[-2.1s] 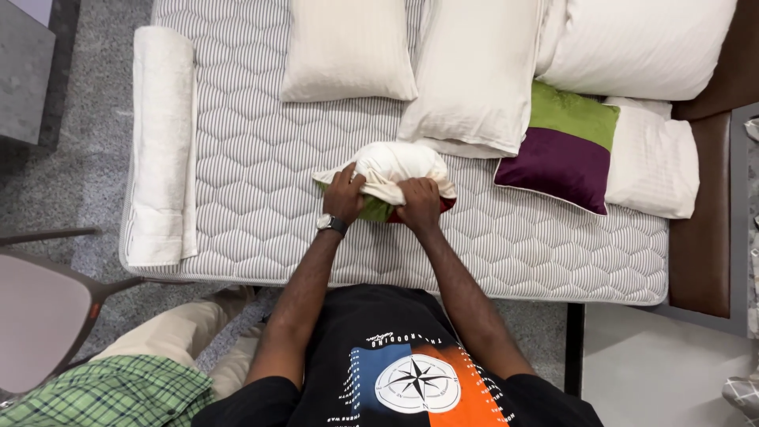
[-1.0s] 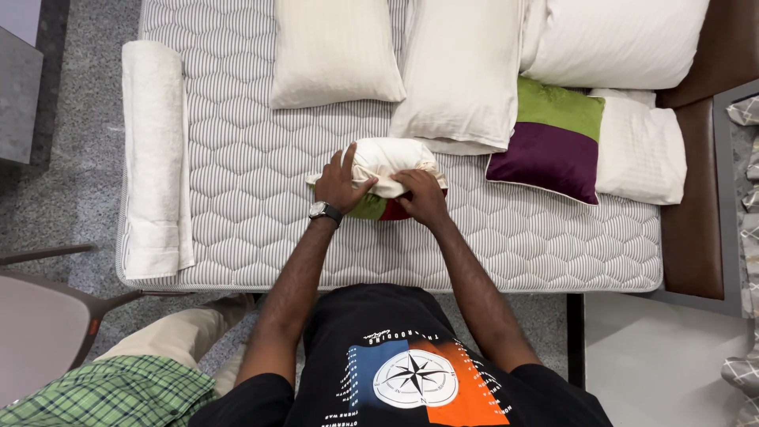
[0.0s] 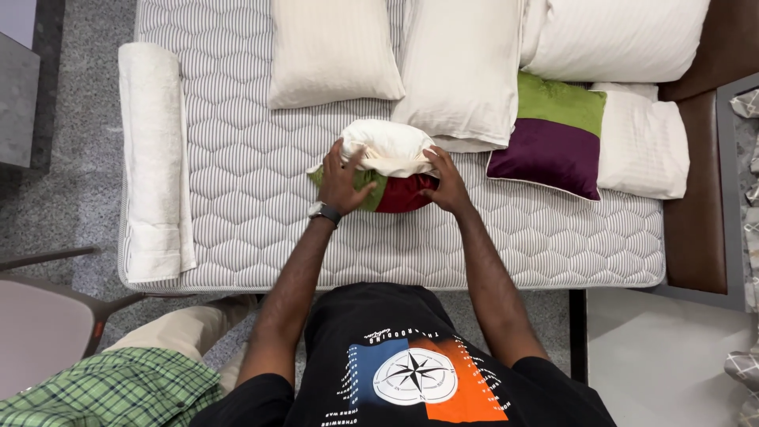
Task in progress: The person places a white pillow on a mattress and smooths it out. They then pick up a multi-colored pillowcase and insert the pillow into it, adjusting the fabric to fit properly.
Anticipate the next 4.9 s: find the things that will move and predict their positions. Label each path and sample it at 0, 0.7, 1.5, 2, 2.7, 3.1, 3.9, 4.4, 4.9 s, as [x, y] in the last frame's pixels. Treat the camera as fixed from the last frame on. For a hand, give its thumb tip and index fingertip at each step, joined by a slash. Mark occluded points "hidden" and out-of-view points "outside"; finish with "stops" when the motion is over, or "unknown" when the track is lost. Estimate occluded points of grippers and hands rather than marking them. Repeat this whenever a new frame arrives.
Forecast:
small white pillow insert: [385, 141] [379, 139] [382, 137] [378, 136] [377, 133] [326, 166] [325, 151] [370, 171] [375, 173]
red and green pillowcase with cream back: [382, 191] [375, 190] [373, 189] [369, 187] [388, 207] [395, 152] [396, 138] stops
left hand: [370, 177]/[354, 143] [357, 158]/[358, 153] [359, 165]/[358, 166] [360, 153]/[338, 120] [358, 152]/[367, 168] [342, 169]/[359, 175] [369, 145]/[360, 131] [365, 165]/[365, 151] [376, 176]/[364, 161]
right hand: [415, 194]/[422, 150] [421, 177]/[417, 157] [404, 170]/[408, 168] [392, 203]/[401, 178] [380, 181]/[385, 145] [367, 173]/[376, 171] [377, 150]/[385, 144] [397, 147]/[403, 151] [411, 152]/[416, 154]

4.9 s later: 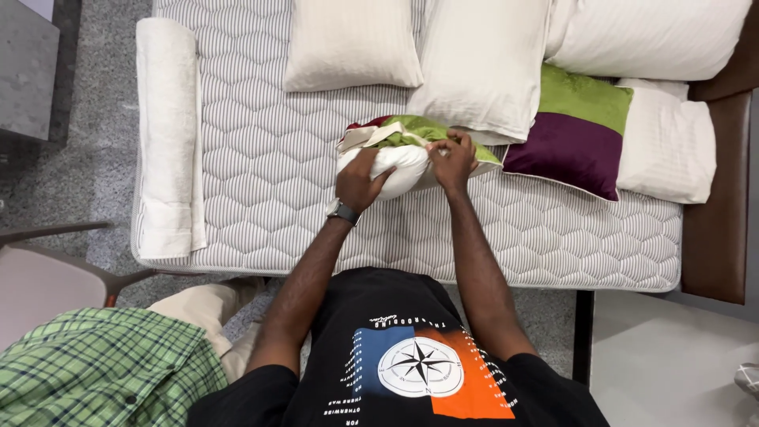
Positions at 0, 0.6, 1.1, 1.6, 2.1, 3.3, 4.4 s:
small white pillow insert: [391, 166] [394, 173] [391, 169] [397, 170] [386, 152] [384, 138] [363, 158]
red and green pillowcase with cream back: [419, 134] [422, 139] [419, 136] [416, 132] [403, 104] [345, 158] [385, 215]
left hand: [392, 170]/[381, 153] [394, 168]/[377, 172] [388, 168]/[379, 162] [385, 169]/[385, 161] [339, 142]/[354, 148] [399, 211]/[388, 195] [385, 172]/[374, 187]
right hand: [429, 147]/[434, 149] [427, 156]/[433, 154] [428, 155]/[434, 154] [431, 142]/[439, 142] [394, 209]/[429, 165] [403, 188]/[415, 197] [404, 219]/[398, 209]

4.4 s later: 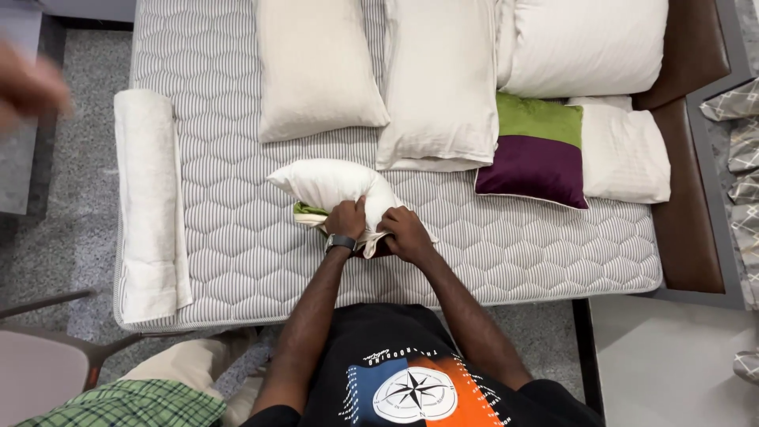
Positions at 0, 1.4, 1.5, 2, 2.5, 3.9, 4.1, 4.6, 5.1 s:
small white pillow insert: [342, 186] [330, 183] [345, 211] [346, 231] [339, 227] [311, 227] [304, 229] [308, 204] [325, 203]
red and green pillowcase with cream back: [370, 237] [381, 172] [382, 171] [396, 193] [388, 191] [350, 181] [348, 180] [361, 169] [370, 173]
left hand: [364, 197]/[356, 213] [333, 166]/[344, 173] [322, 166]/[335, 172] [334, 247]/[323, 249] [364, 262]/[358, 270] [304, 216]/[295, 218] [321, 238]/[282, 242] [346, 221]/[346, 216] [359, 224]/[351, 216]
right hand: [387, 238]/[380, 229] [391, 198]/[393, 203] [396, 186]/[397, 189] [400, 222]/[402, 222] [369, 255]/[382, 236] [369, 241]/[372, 210] [365, 238]/[371, 211] [337, 239]/[343, 213] [362, 206]/[377, 195]

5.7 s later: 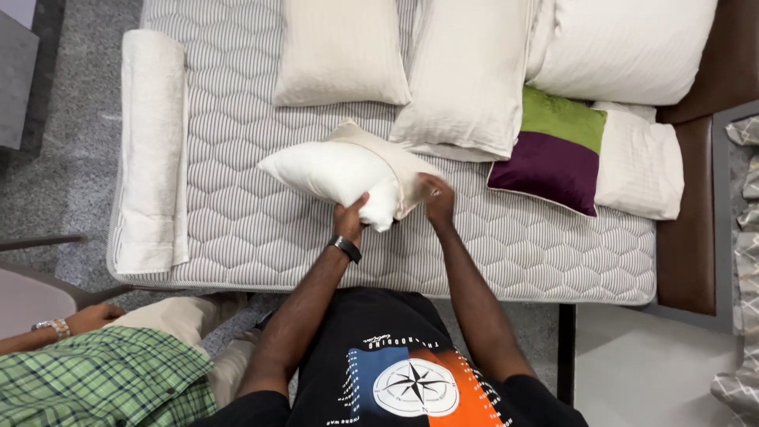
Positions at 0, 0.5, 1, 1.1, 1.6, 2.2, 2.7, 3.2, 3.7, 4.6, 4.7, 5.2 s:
small white pillow insert: [339, 176] [358, 170] [331, 162] [331, 161] [353, 164] [352, 166] [385, 165] [384, 197] [392, 186] [370, 209] [363, 196] [315, 171]
red and green pillowcase with cream back: [398, 164] [420, 138] [405, 134] [405, 136] [413, 140] [399, 135] [332, 119] [331, 158] [334, 156] [353, 169] [351, 152] [362, 140]
left hand: [366, 193]/[362, 185] [354, 183]/[370, 194] [360, 164]/[361, 151] [362, 162]/[362, 155] [371, 175]/[366, 176] [343, 181]/[335, 149] [357, 203]/[347, 191] [360, 211]/[349, 212] [384, 201]/[375, 197] [363, 222]/[382, 194] [358, 200]/[374, 181] [369, 206]/[369, 185]
right hand: [423, 179]/[420, 172] [409, 184]/[413, 178] [387, 171]/[390, 165] [389, 170]/[392, 166] [435, 155]/[437, 156] [423, 167]/[429, 158] [451, 199]/[420, 194] [404, 195]/[420, 200] [397, 198]/[399, 204] [417, 197]/[436, 191] [417, 194]/[426, 200] [384, 180]/[383, 192]

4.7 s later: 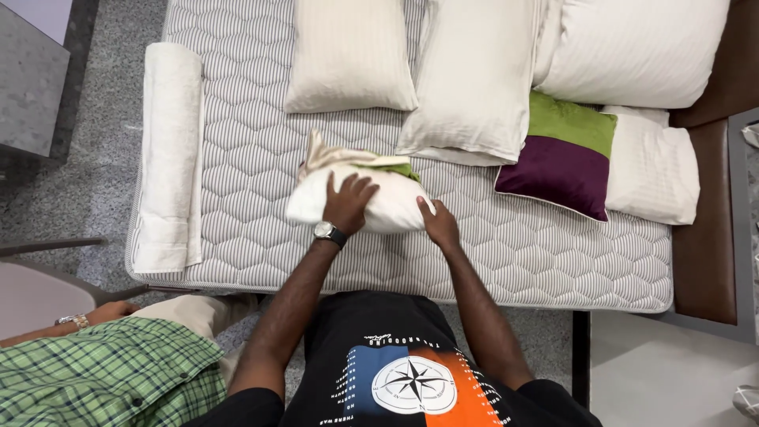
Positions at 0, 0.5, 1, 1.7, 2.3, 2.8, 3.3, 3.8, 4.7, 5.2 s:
small white pillow insert: [365, 202] [317, 178] [356, 183] [373, 221] [385, 216] [350, 204] [337, 213] [354, 196] [354, 190] [352, 198]
red and green pillowcase with cream back: [353, 159] [362, 147] [426, 157] [426, 171] [436, 175] [409, 172] [362, 149] [381, 138] [416, 150] [410, 148]
left hand: [360, 206]/[375, 187] [370, 210]/[369, 190] [367, 192]/[359, 173] [373, 200]/[378, 191] [365, 203]/[371, 204] [357, 218]/[315, 188] [346, 220]/[318, 231] [326, 196]/[329, 215] [379, 194]/[388, 169] [375, 195]/[375, 185]
right hand: [419, 198]/[428, 205] [384, 185]/[384, 197] [398, 175]/[410, 163] [397, 176]/[406, 180] [430, 169]/[436, 176] [430, 198]/[434, 201] [394, 224]/[394, 232] [384, 196]/[389, 209] [395, 186]/[393, 172] [379, 194]/[394, 164]

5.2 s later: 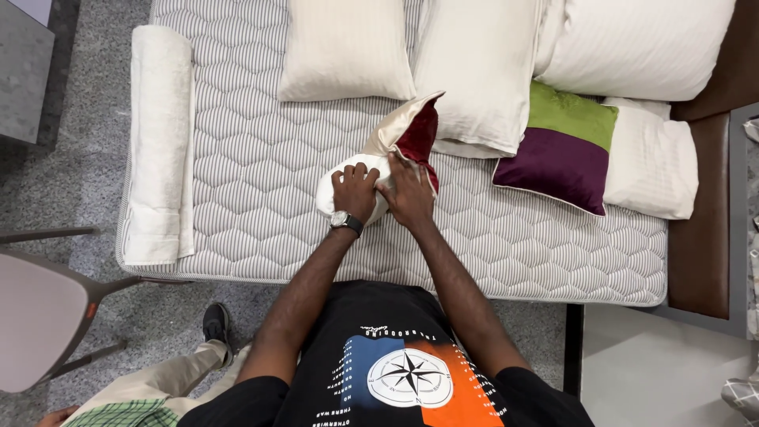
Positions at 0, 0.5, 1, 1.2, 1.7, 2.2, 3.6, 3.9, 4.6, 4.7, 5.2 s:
small white pillow insert: [350, 187] [364, 192] [360, 201] [364, 205] [380, 200] [386, 194] [383, 228] [376, 228] [383, 226] [382, 226] [386, 205]
red and green pillowcase with cream back: [410, 136] [416, 141] [411, 150] [412, 150] [421, 144] [439, 141] [407, 149] [399, 146] [401, 153] [402, 151] [412, 136]
left hand: [374, 184]/[374, 174] [380, 199]/[378, 196] [388, 214]/[378, 175] [387, 218]/[387, 181] [392, 222]/[397, 188] [392, 232]/[386, 187] [391, 211]/[379, 181] [388, 207]/[369, 175] [388, 228]/[374, 188] [388, 229]/[377, 188] [381, 228]/[373, 188]
right hand: [377, 184]/[393, 153] [398, 165]/[425, 143] [397, 182]/[411, 144] [403, 179]/[411, 146] [425, 163]/[431, 142] [440, 157]/[460, 141] [389, 215]/[396, 217] [388, 215]/[385, 209] [407, 175]/[417, 173] [412, 170]/[421, 169] [441, 135]/[450, 139]

